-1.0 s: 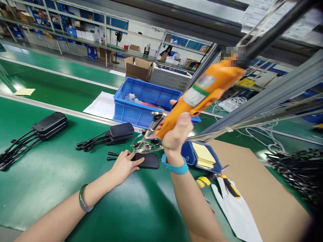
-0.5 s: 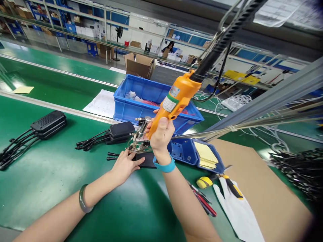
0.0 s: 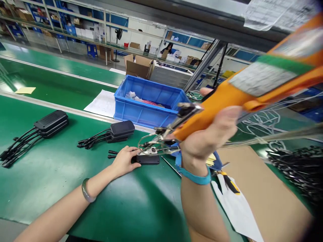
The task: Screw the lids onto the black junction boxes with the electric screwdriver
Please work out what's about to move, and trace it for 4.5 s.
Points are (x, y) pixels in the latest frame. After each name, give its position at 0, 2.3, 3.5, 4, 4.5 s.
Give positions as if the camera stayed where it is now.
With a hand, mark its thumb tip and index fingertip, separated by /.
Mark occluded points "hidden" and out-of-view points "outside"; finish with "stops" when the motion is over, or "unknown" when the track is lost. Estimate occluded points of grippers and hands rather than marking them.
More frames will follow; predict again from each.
orange electric screwdriver: (252, 84) (236, 107) (230, 99) (230, 112) (268, 62)
black junction box with cables: (145, 159) (124, 126) stops
black junction box with cables: (51, 119) (44, 160) (143, 150) (145, 150) (145, 153)
black junction box with cables: (53, 125) (50, 164) (144, 157) (146, 157) (147, 160)
black junction box with cables: (55, 130) (55, 167) (145, 162) stops
left hand: (139, 166)/(142, 153) (49, 170)/(45, 149) (139, 163)/(143, 155) (140, 163)/(143, 155) (134, 164)/(146, 153)
right hand: (224, 109)/(193, 103) (216, 122)/(195, 115) (217, 117)/(191, 109) (211, 128)/(186, 119) (259, 78)/(218, 75)

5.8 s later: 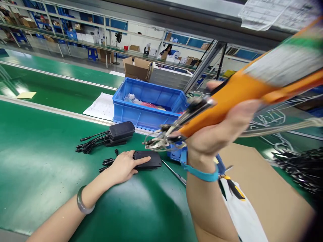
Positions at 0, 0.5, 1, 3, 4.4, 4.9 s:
orange electric screwdriver: (262, 84) (198, 86) (187, 94) (293, 92) (207, 106) (260, 106)
black junction box with cables: (147, 159) (149, 159) (148, 160) (125, 127) (130, 149) (130, 149)
left hand: (135, 170)/(150, 157) (145, 169)/(153, 158) (145, 169)/(150, 158) (118, 135)/(118, 125) (141, 170)/(145, 157) (141, 171)/(144, 157)
right hand: (247, 99)/(202, 87) (186, 106)/(169, 98) (152, 117)/(158, 110) (220, 115)/(221, 108) (190, 116)/(180, 114) (235, 121)/(208, 110)

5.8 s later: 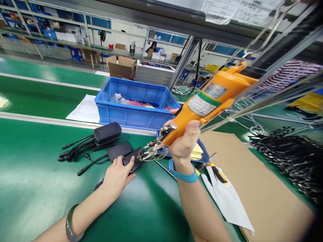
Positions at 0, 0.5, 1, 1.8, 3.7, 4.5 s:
orange electric screwdriver: (204, 106) (196, 111) (242, 66) (162, 103) hidden (187, 112)
black junction box with cables: (134, 159) (134, 159) (143, 164) (140, 164) (121, 147) (122, 147)
black junction box with cables: hidden hidden (144, 171) (142, 171) (141, 164) (142, 165)
left hand: (131, 172)/(133, 158) (131, 172)/(132, 157) (136, 174)/(141, 160) (137, 173)/(142, 159) (120, 158)/(122, 148) (135, 175)/(139, 161)
right hand: (196, 119)/(173, 110) (187, 127)/(168, 118) (236, 92)/(185, 88) (152, 119)/(141, 118) unknown

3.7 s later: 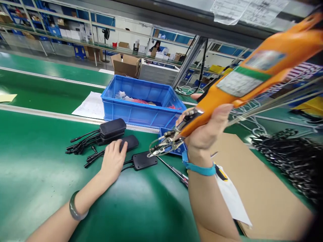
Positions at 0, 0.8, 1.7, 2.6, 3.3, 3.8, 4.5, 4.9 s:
orange electric screwdriver: hidden (193, 110) (206, 110) (259, 80) (183, 82) stops
black junction box with cables: (145, 160) (145, 161) (140, 159) (141, 158) (140, 154) (143, 161) stops
left hand: (124, 154)/(126, 144) (139, 170)/(143, 157) (135, 169)/(139, 158) (134, 166)/(141, 157) (129, 163)/(130, 145) (130, 169)/(135, 150) stops

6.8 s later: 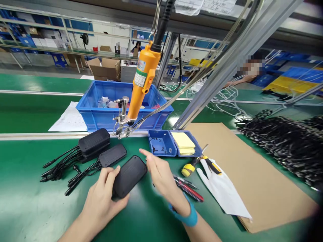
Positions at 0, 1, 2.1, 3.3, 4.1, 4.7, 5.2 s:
orange electric screwdriver: (141, 81) (167, 99) (163, 112) (145, 110) (209, 66) (154, 124) (145, 142)
black junction box with cables: (129, 176) (125, 171) (124, 172) (135, 170) (132, 167) (124, 174) (119, 165)
left hand: (123, 189)/(120, 169) (121, 183)/(121, 166) (121, 183)/(121, 166) (128, 180)/(131, 168) (128, 178)/(125, 164) (128, 179)/(125, 170) unknown
right hand: (148, 155)/(139, 151) (161, 106)/(145, 108) (146, 120)/(144, 123) (138, 118)/(128, 118) (204, 91)/(156, 92) (144, 136)/(133, 131) (141, 155)/(130, 151)

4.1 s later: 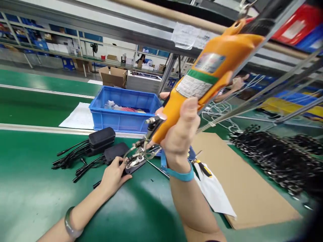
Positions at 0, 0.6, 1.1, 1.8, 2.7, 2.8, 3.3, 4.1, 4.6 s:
orange electric screwdriver: (194, 87) (157, 123) (148, 137) (157, 90) (142, 93) (141, 90) hidden outside outside
black junction box with cables: (119, 156) (119, 156) (119, 156) (119, 156) (119, 156) (119, 156) (119, 156) (118, 158) (99, 183)
black junction box with cables: (116, 151) (116, 151) (116, 151) (116, 151) (116, 151) (116, 151) (116, 151) (118, 155) (98, 180)
black junction box with cables: (132, 165) (125, 171) (122, 162) (117, 148) (118, 148) (118, 148) (118, 148) (116, 149) (97, 172)
right hand: (190, 100)/(162, 99) (151, 130)/(141, 128) (148, 144)/(137, 143) (155, 111)/(153, 108) (143, 88)/(152, 68) (138, 81)/(146, 63) unknown

